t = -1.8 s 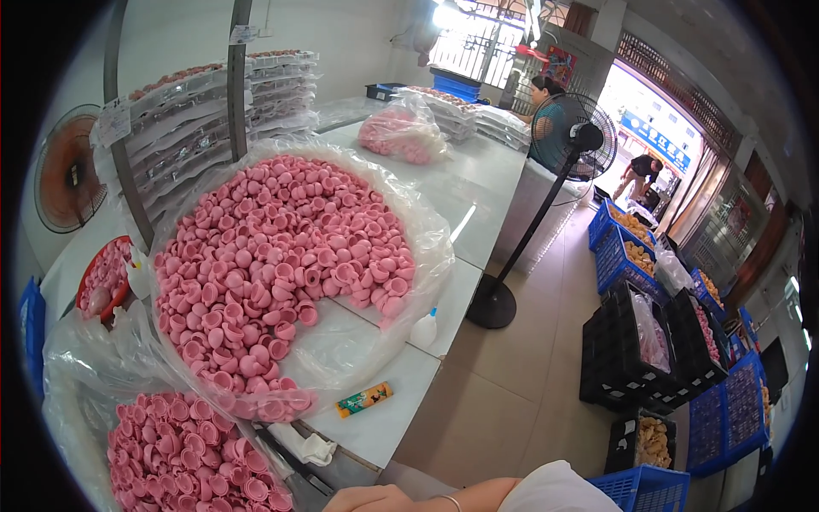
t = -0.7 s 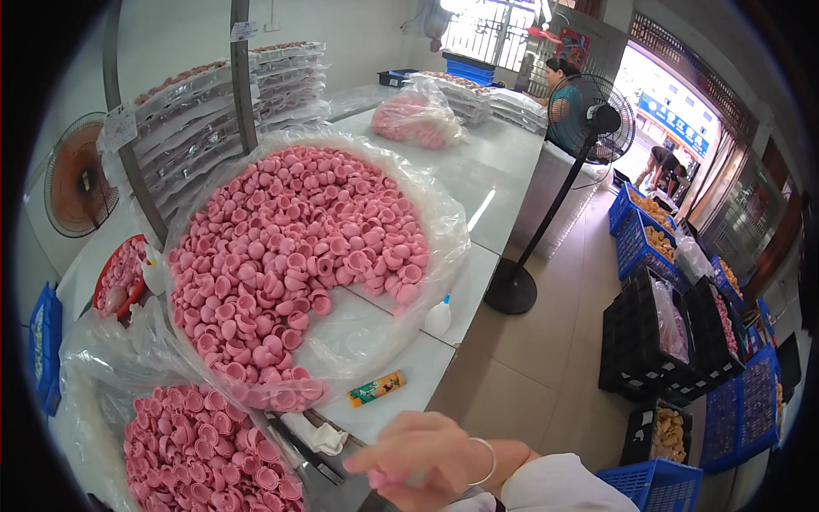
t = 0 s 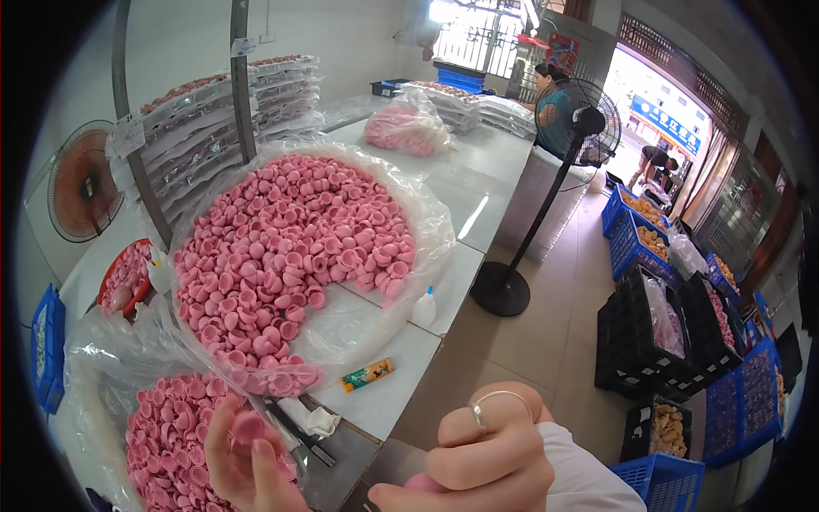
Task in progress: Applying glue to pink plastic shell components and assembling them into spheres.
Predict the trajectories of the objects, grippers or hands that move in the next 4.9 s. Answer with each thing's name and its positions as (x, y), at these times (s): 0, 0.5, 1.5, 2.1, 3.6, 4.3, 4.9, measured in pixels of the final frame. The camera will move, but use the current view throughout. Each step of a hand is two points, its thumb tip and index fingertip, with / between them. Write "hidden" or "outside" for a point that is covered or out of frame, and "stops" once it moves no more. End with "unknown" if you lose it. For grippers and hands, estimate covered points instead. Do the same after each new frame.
pink plastic dome shell: (424, 485) (395, 507) hidden hidden hidden hidden hidden
pink rimmed half shell: (248, 430) (244, 353) (269, 181) (284, 182) (292, 182) stops
left hand: (252, 435)/(228, 419) (258, 374)/(198, 339) (292, 195)/(255, 164) (300, 197)/(268, 167) (305, 197)/(277, 165) stops
right hand: (415, 485)/outside outside (332, 406)/(326, 413) (324, 412)/(317, 411) (323, 420)/(311, 397) (325, 414)/(311, 391) (325, 411)/(311, 394)

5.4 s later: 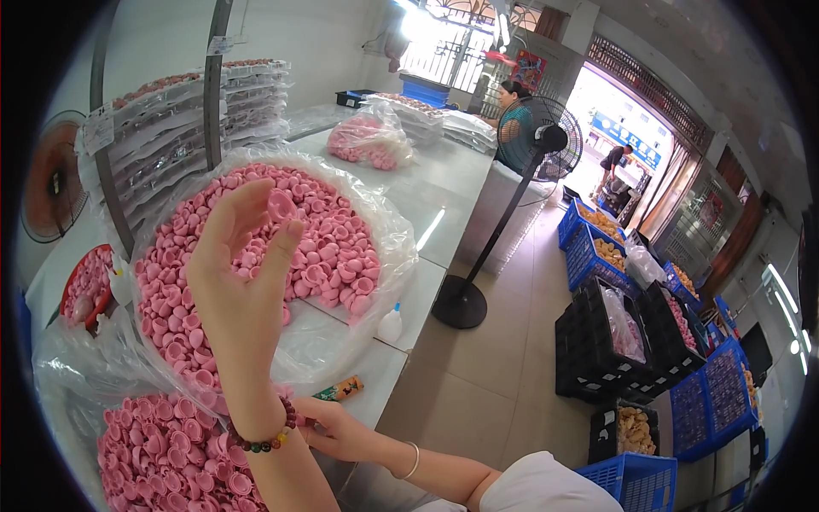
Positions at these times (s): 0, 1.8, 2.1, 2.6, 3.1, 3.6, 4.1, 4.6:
pink plastic dome shell: hidden (289, 432) (291, 423) outside (334, 507) outside outside outside
pink rimmed half shell: (282, 205) hidden hidden hidden outside outside outside outside
left hand: (290, 222)/(267, 187) (454, 367)/(440, 368) (559, 433)/(558, 423) outside/(309, 502) outside/(311, 499) outside/(323, 508) outside outside
right hand: (297, 433)/(283, 417) (287, 441)/(275, 426) (288, 433)/(280, 413) outside/(321, 508) (343, 506)/(317, 497) (350, 511)/(341, 495) outside/(346, 509) outside/(336, 509)

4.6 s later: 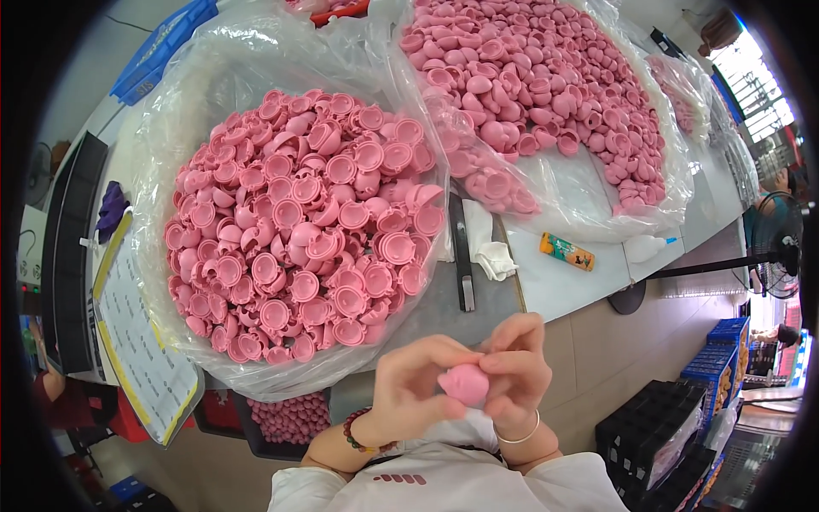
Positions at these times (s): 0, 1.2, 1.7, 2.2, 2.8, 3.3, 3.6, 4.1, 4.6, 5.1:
glue bottle with blue nozzle: (644, 248) (644, 248) (644, 248) (644, 248) (644, 248) (644, 278) (483, 362) (482, 354) (484, 346) (500, 336)
left hand: (479, 422)/(473, 365) (435, 387)/(458, 368) unknown
right hand: (482, 400)/(485, 361) (462, 406)/(462, 389) (496, 282)/(496, 269) (493, 290)/(495, 277) (619, 261)/(656, 258) (635, 288)/(639, 261) (475, 395)/(456, 336) (468, 371)/(464, 322) (470, 362)/(466, 314) (497, 349)/(486, 295)

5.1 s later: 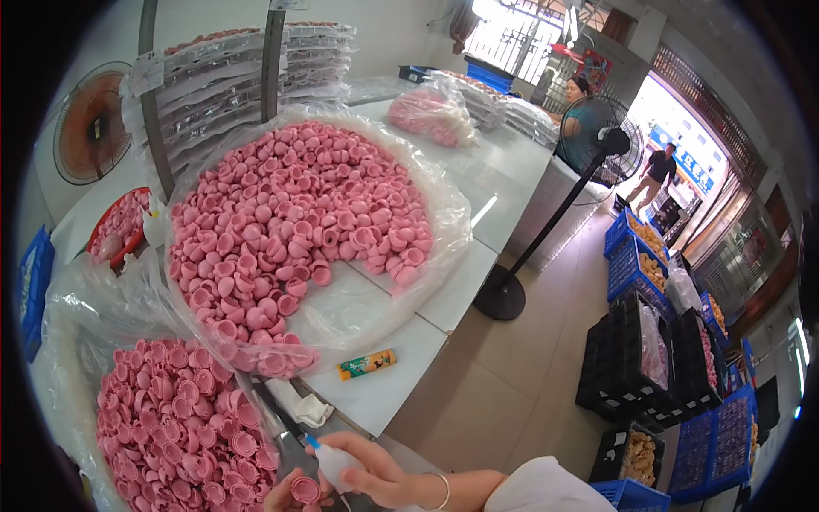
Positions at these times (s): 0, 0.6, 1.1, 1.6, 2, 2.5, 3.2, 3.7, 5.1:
glue bottle with blue nozzle: (339, 467) (393, 449) (375, 485) (373, 484) (377, 481) (434, 362) (427, 333) (422, 313) (422, 313)
pink rimmed half shell: (305, 489) (320, 492) (324, 491) (326, 494) (326, 497) (321, 501) (328, 505) (331, 510) (344, 508)
left hand: (312, 502)/(286, 480) (323, 508)/(292, 484) (336, 511)/(302, 483) outside/(304, 484) outside/(306, 489) outside/(299, 492) outside/(310, 496) outside/(313, 494) (345, 511)/(322, 494)
right hand: (340, 478)/(314, 445) (405, 466)/(370, 438) (385, 510)/(357, 473) (379, 508)/(346, 467) (380, 501)/(346, 463) (429, 372)/(439, 335) (379, 321)/(374, 301) (335, 278)/(331, 268) (364, 508)/(321, 496)

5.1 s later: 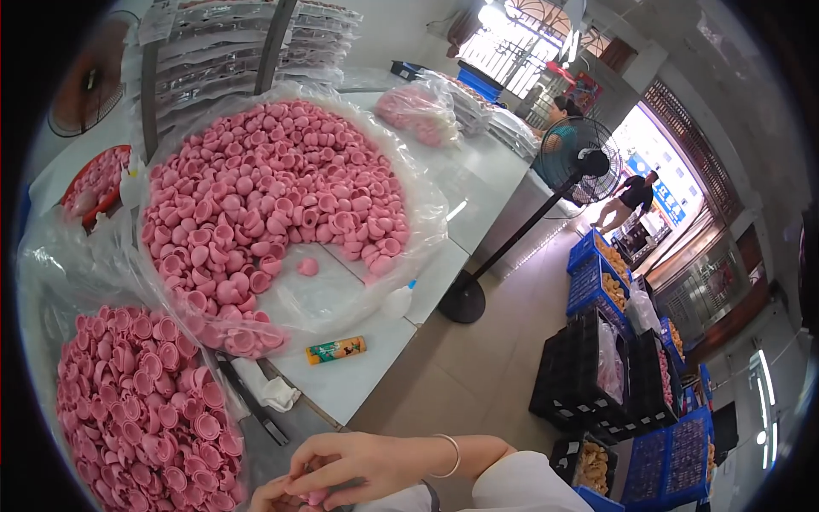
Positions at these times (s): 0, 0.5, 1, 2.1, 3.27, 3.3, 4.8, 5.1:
glue bottle with blue nozzle: (398, 301) (398, 301) (398, 301) (398, 301) (404, 301) (404, 300) (327, 473) (305, 497)
pink rimmed half shell: hidden hidden hidden hidden hidden hidden outside (298, 510)
left hand: (312, 504)/(288, 484) (309, 507)/(283, 486) (312, 506)/(283, 485) outside/(299, 497) (274, 502)/(304, 472) (273, 502)/(304, 473) outside outside/(284, 504)
right hand: (334, 500)/(291, 486) (335, 497)/(307, 484) (331, 501)/(309, 488) (331, 510)/(309, 508) (409, 310)/(430, 282) (402, 309)/(419, 282) (365, 468)/(346, 441) (343, 495)/(313, 479)

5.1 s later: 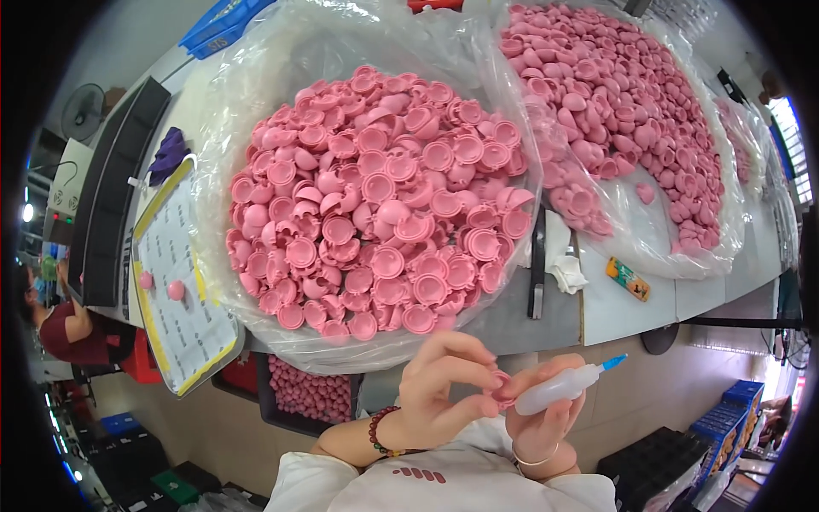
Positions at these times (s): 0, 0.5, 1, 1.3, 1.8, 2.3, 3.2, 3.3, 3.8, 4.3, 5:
glue bottle with blue nozzle: (558, 388) (611, 381) (592, 408) (595, 404) (595, 395) (623, 391) (685, 289) stops
pink rimmed half shell: (503, 388) (505, 372) (501, 370) (504, 371) (501, 376) (499, 373) (516, 400) (509, 398) (496, 388) (490, 379) (500, 373)
pink plastic dome shell: hidden hidden hidden hidden hidden hidden hidden hidden hidden (584, 309) (572, 348)
left hand: (496, 411)/(493, 371) (494, 399)/(497, 342) (492, 397)/(490, 343) (493, 400)/(491, 345) (493, 406)/(491, 352) (490, 401)/(495, 358) (505, 426)/(515, 386) (500, 427)/(509, 386) (487, 418)/(492, 372) (483, 411)/(483, 360) (493, 403)/(495, 352)
right hand: (562, 407)/(540, 370) (613, 400)/(610, 345) (580, 465)/(571, 390) (582, 454)/(567, 387) (587, 452)/(570, 382) (611, 429)/(616, 365) (619, 213)/(620, 197) (616, 210)/(616, 192) (637, 235)/(645, 209) (598, 313)/(592, 292) (574, 351)/(576, 329)

